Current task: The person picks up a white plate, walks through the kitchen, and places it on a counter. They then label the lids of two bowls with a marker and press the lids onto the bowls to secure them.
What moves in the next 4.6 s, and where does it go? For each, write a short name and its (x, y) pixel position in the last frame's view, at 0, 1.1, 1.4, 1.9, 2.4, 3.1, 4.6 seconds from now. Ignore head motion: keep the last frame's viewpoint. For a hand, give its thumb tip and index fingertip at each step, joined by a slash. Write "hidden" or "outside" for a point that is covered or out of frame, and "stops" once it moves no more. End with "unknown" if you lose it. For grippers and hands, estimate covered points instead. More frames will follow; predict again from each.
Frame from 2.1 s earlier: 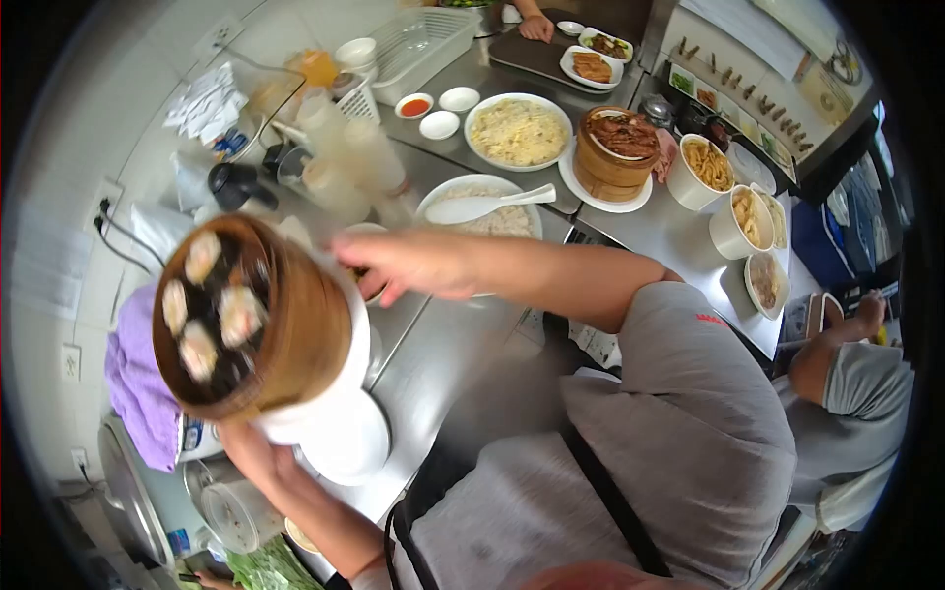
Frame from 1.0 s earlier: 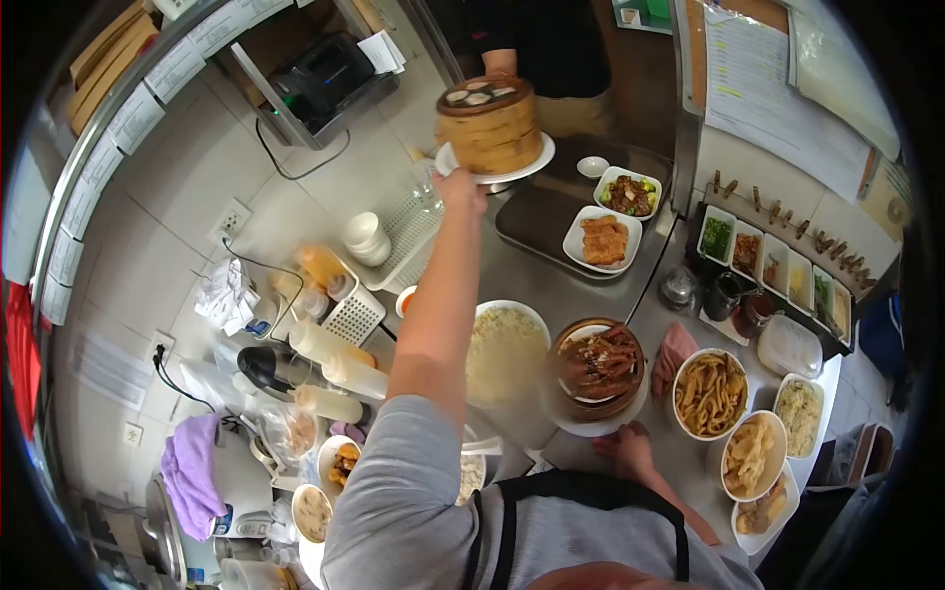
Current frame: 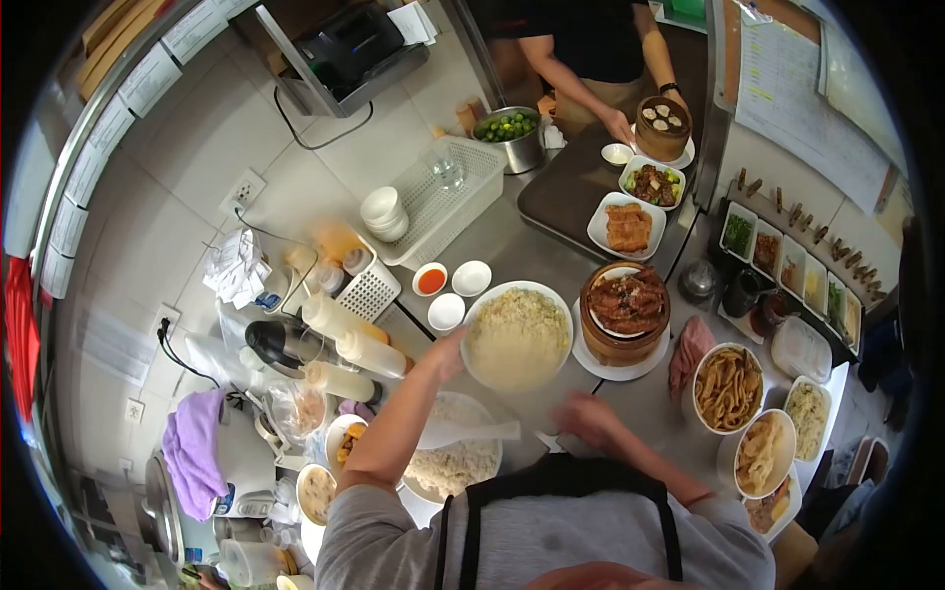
white bowl of yellow fried rice: (517, 336) (521, 313) (521, 311) (524, 308) (530, 306) (552, 270) (584, 122)
white plastic rice paddle: (467, 434) (467, 434) (467, 434) (467, 434) (467, 434) (467, 434) (438, 430)
left hand: (469, 320)/(484, 329) (471, 312)/(492, 317) (470, 311)/(491, 317) (481, 308)/(501, 310) (481, 309)/(496, 316) (507, 284)/(513, 295) (406, 490)/(409, 480)
right hand: (563, 403)/(562, 393) (556, 353)/(560, 337) (554, 353)/(560, 335) (555, 351)/(559, 329) (561, 343)/(573, 323) (579, 303)/(592, 281) (483, 448)/(450, 441)

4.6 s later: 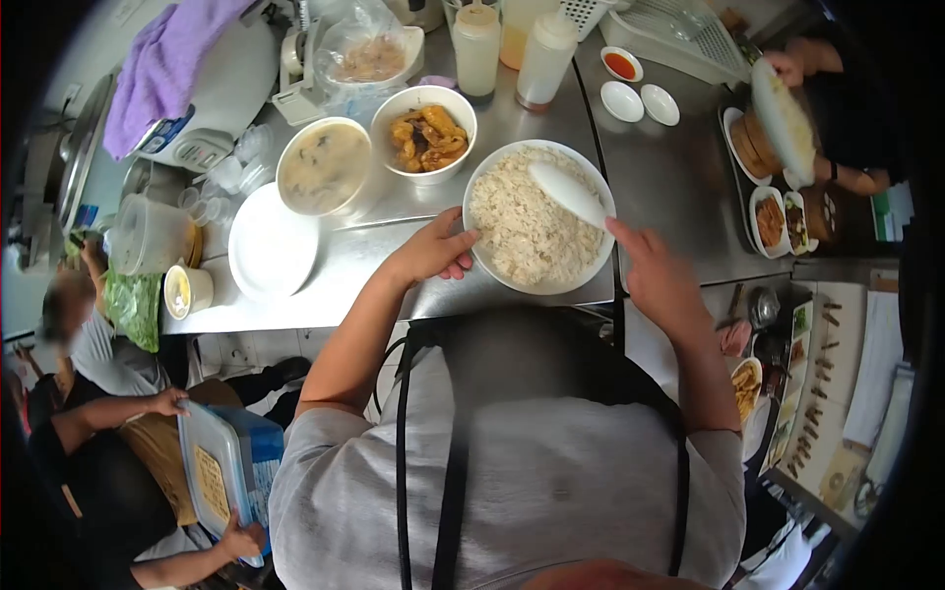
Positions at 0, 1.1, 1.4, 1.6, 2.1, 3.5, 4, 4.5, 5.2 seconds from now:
white bowl of pale rice: (539, 217) (428, 232) (428, 232) (428, 232) (544, 235) (542, 218) stops
white plastic rice paddle: (573, 198) (100, 184) (80, 229) (114, 208) hidden hidden hidden hidden hidden
left hand: (474, 234)/(469, 221) (166, 243)/(163, 218) (81, 240)/(84, 243) (101, 210)/(107, 214) (84, 165)/(85, 167) (618, 211)/(601, 163) (574, 234)/(556, 182) (499, 241)/(480, 195) (448, 274)/(435, 245)
right hand: (640, 266)/(616, 228) (154, 248)/(150, 182) (223, 232)/(216, 171) (275, 234)/(276, 179) (605, 284)/(620, 231) (793, 389)/(792, 389) (787, 406)/(786, 408) (824, 379)/(822, 381) (736, 253)/(728, 243)

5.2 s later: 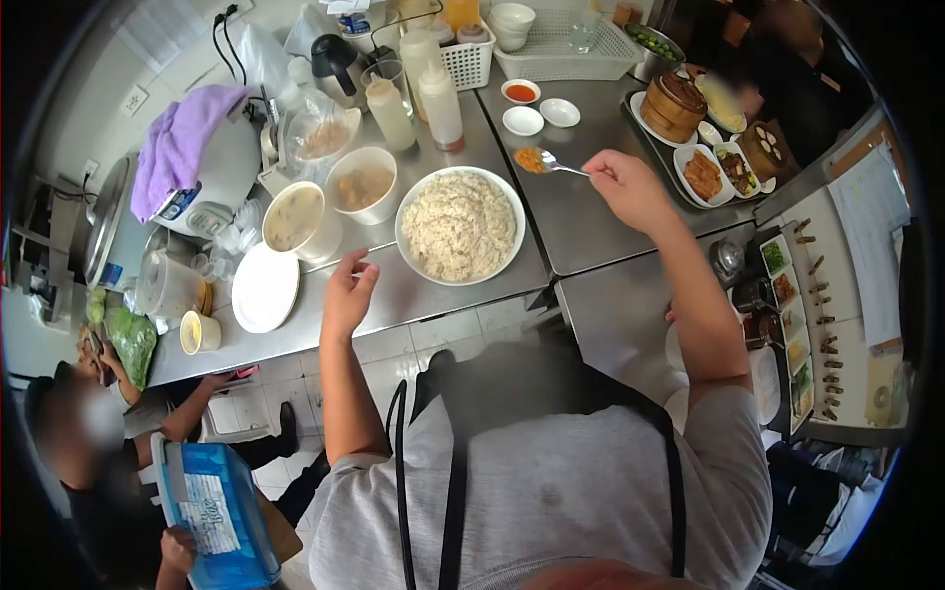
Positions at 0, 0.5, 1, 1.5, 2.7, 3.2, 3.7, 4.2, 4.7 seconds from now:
white bowl of pale rice: (459, 226) (459, 226) (463, 226) (464, 226) (505, 225) (525, 222) (549, 220) (598, 212) (618, 208)
small metal condiment spoon: (555, 165) (487, 184) (608, 139) (837, 245) hidden hidden hidden hidden hidden
left hand: (374, 268)/(367, 252) (400, 270)/(384, 253) (417, 257)/(417, 247) (420, 261)/(422, 249) (466, 259)/(465, 242) (485, 254)/(483, 237) (508, 247)/(516, 243) (560, 229)/(563, 229) (585, 218)/(589, 223)
right hand: (597, 178)/(591, 175) (517, 202)/(513, 192) (640, 169)/(635, 163) (839, 273)/(836, 269) (794, 343)/(794, 345) (808, 346)/(807, 350) (807, 346)/(810, 343) (828, 469)/(824, 470) (695, 538)/(691, 535)

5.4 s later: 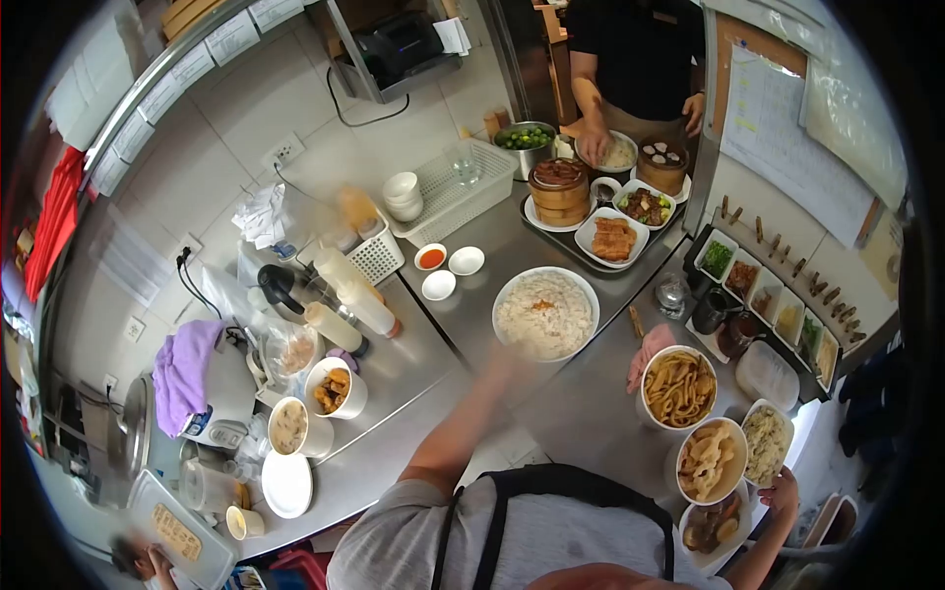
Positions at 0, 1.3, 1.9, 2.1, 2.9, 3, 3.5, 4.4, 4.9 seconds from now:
white bowl of pale rice: (545, 314) (517, 328) (512, 329) (517, 329) (516, 334) (516, 334) (505, 342) stops
left hand: (516, 342)/(513, 333) (487, 355)/(492, 357) (482, 360)/(483, 351) (490, 356)/(489, 351) (492, 369)/(490, 362) (491, 369)/(489, 363) (470, 387)/(479, 383) (373, 450)/(393, 442) (357, 428)/(388, 425)
right hand: (774, 479)/(772, 465) (790, 481)/(789, 480) (861, 330)/(866, 316) (857, 334)/(861, 329) (569, 285)/(574, 279) (565, 291)/(572, 285) (536, 283)/(550, 283) (387, 229)/(394, 229) (331, 190)/(341, 177)

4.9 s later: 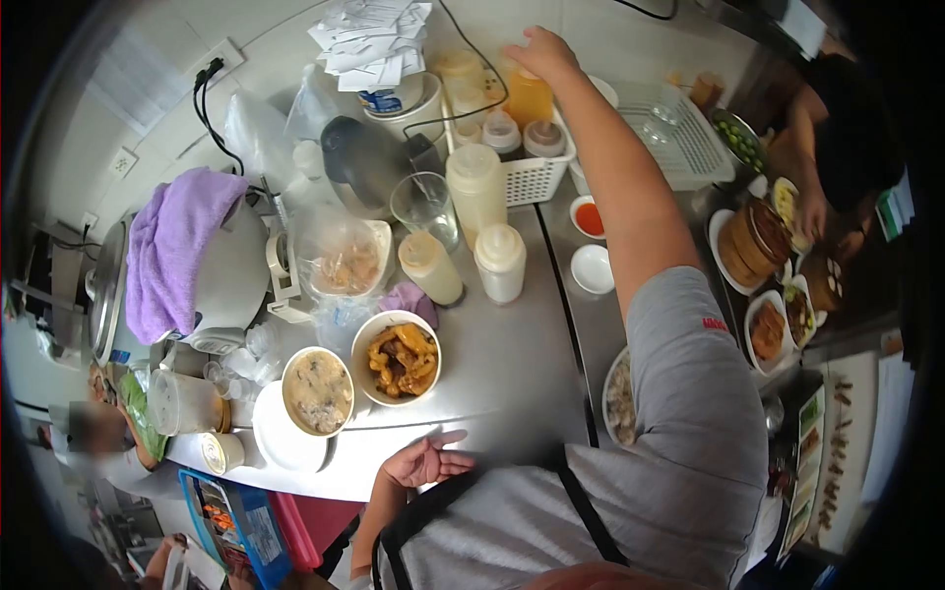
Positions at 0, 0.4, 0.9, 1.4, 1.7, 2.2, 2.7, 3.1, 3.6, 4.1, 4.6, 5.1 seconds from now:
squeeze bottle of brown sauce: hidden hidden outside (699, 241) (717, 260) (715, 265) (685, 270) (682, 260) (678, 270) (570, 4) (521, 61) hidden
right hand: (510, 50)/(529, 39) (499, 61)/(513, 41) outside (711, 262)/(702, 218) (722, 258)/(714, 244) (726, 268)/(719, 253) (702, 284)/(685, 251) (700, 266)/(685, 248) (699, 295)/(695, 256) (569, 35)/outside (529, 54)/(553, 34) (463, 419)/(394, 368)

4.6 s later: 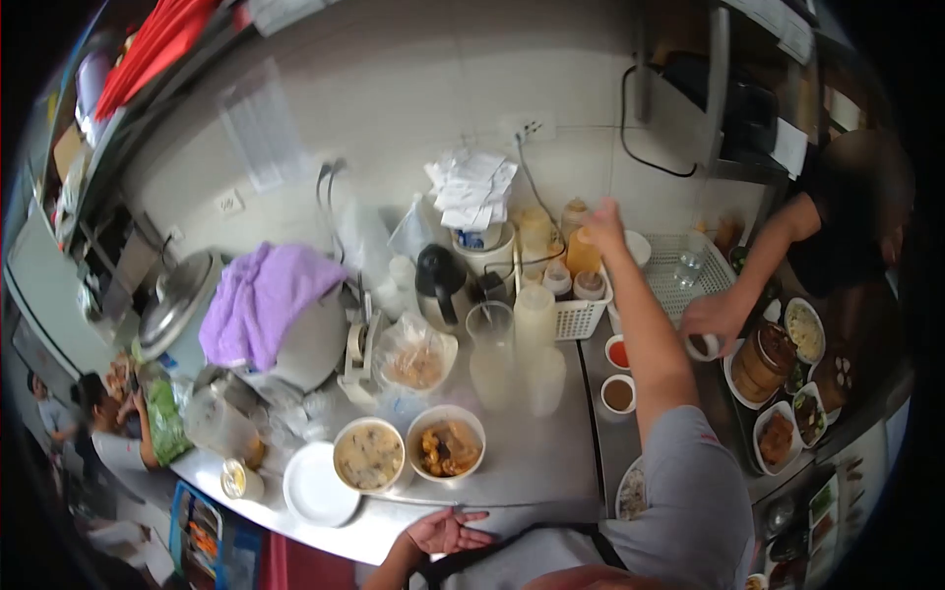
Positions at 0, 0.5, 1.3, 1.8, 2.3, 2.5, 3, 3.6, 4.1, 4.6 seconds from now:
stack of white plates: (320, 485) (320, 485) (324, 483) (329, 504) outside hidden hidden hidden hidden hidden
left hand: (449, 506)/(487, 518) (508, 545)/(525, 541) (294, 496)/(293, 485) (292, 505)/(290, 489) outside outside unknown
right hand: (583, 216)/(602, 199) (539, 381)/(502, 375) (353, 503)/(365, 514) (350, 533)/(355, 522) outside unknown

